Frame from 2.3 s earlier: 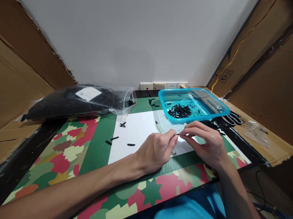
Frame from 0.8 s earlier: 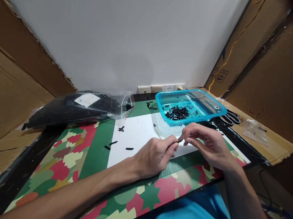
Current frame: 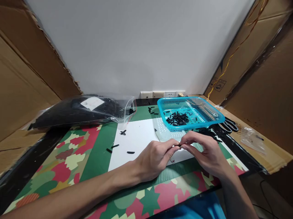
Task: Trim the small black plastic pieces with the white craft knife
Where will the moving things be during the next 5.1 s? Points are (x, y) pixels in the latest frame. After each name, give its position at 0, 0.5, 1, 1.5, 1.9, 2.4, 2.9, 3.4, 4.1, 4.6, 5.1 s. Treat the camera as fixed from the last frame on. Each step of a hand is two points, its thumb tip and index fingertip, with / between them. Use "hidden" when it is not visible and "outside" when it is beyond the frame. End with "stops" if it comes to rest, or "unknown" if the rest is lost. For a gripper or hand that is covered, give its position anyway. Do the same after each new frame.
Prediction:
left hand: (177, 148)/(181, 151) (166, 125)/(170, 136) (165, 125)/(168, 137) (169, 129)/(172, 142) (178, 140)/(175, 144) (176, 140)/(176, 149) (177, 140)/(176, 148) (178, 141)/(175, 149) (176, 139)/(174, 149) (176, 139)/(174, 148) (175, 139)/(172, 150)
right hand: (182, 144)/(182, 148) (189, 125)/(184, 122) (163, 152)/(160, 151) (180, 137)/(176, 138) (182, 133)/(180, 137) (181, 134)/(180, 142) (181, 136)/(180, 140) (178, 136)/(177, 142) (177, 137)/(177, 145) stops

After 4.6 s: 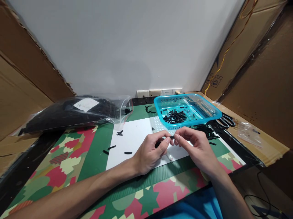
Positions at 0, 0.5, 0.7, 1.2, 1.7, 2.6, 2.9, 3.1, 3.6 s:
white craft knife: (169, 157) (169, 157) (169, 157) (171, 147) (172, 138) (218, 153) (202, 133) (196, 131) (177, 139)
handful of black plastic pieces: (158, 143) (158, 143) (160, 145) (153, 137) (150, 139) (155, 144) stops
small black plastic piece: (172, 137) (171, 138) (172, 141) (165, 127) (163, 127) (169, 134) stops
left hand: (173, 138)/(172, 147) (172, 137)/(170, 149) (175, 140)/(171, 154) (165, 129)/(163, 142) (162, 129)/(161, 142) (168, 136)/(162, 152) stops
right hand: (174, 135)/(174, 143) (173, 137)/(172, 144) (173, 137)/(173, 145) (164, 144)/(165, 144) (175, 144)/(179, 151) (192, 137)/(192, 140) (184, 132)/(182, 124) (180, 139)/(178, 126) (179, 139)/(169, 134)

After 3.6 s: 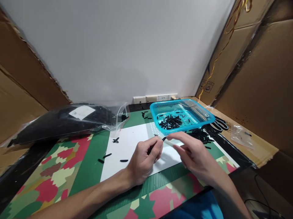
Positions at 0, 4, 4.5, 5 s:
white craft knife: (173, 145) (179, 149) stops
right hand: (175, 144)/(166, 140) (198, 134)/(197, 136) stops

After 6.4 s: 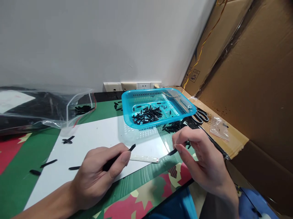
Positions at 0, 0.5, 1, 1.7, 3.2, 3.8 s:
handful of black plastic pieces: (110, 164) (115, 165) (116, 167) (117, 170) (114, 165) (112, 165)
small black plastic piece: (132, 148) (139, 150) hidden hidden hidden hidden
small black plastic piece: (173, 152) (164, 140) (153, 145) hidden hidden hidden
left hand: (126, 153)/(122, 170) (131, 156)/(124, 175) (137, 152)/(123, 173) (128, 141)/(130, 155) (126, 137)/(134, 156) (115, 131)/(133, 150)
right hand: (179, 147)/(178, 148) (168, 136)/(160, 136) (159, 145)/(154, 147) (131, 161)/(123, 167) (143, 152)/(140, 147) (144, 152)/(132, 153)

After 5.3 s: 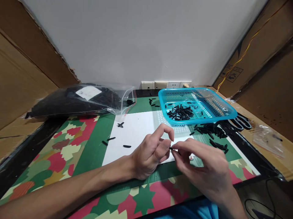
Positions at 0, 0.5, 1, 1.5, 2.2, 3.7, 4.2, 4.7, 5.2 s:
handful of black plastic pieces: (161, 141) (159, 146) (160, 148) (159, 148) hidden (159, 149) (159, 149) (160, 150) (161, 148)
small black plastic piece: (171, 148) (177, 143) (179, 144) (178, 144) (177, 145) (179, 145) (178, 148) (176, 149) hidden
left hand: (172, 140)/(172, 143) (177, 141)/(171, 151) (176, 144)/(171, 150) (175, 143)/(172, 150) (173, 141)/(170, 155) (174, 144)/(167, 160) (175, 144)/(167, 160) (175, 145)/(167, 158) (176, 145)/(172, 153)
right hand: (177, 152)/(172, 154) (182, 147)/(178, 147) (182, 147)/(180, 145) (183, 148)/(180, 146) (182, 148)/(180, 150) (184, 138)/(178, 144) (181, 146)/(177, 147) (178, 152)/(173, 152) (212, 132)/(212, 130)

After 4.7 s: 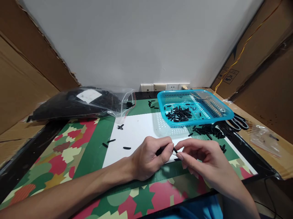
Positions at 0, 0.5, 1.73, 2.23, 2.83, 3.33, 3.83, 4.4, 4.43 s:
handful of black plastic pieces: (160, 151) (161, 149) (162, 143) (161, 140) (155, 142) stops
small black plastic piece: hidden hidden (175, 140) (173, 136) (170, 139) (169, 136) (168, 132) stops
left hand: (173, 146)/(166, 159) (175, 146)/(171, 154) (178, 143)/(171, 152) (176, 139)/(169, 148) (174, 138)/(159, 150) (170, 136)/(164, 150) (170, 130)/(160, 146) (171, 134)/(162, 147) (171, 134)/(161, 147)
right hand: (176, 153)/(172, 153) (210, 133)/(211, 131) unknown

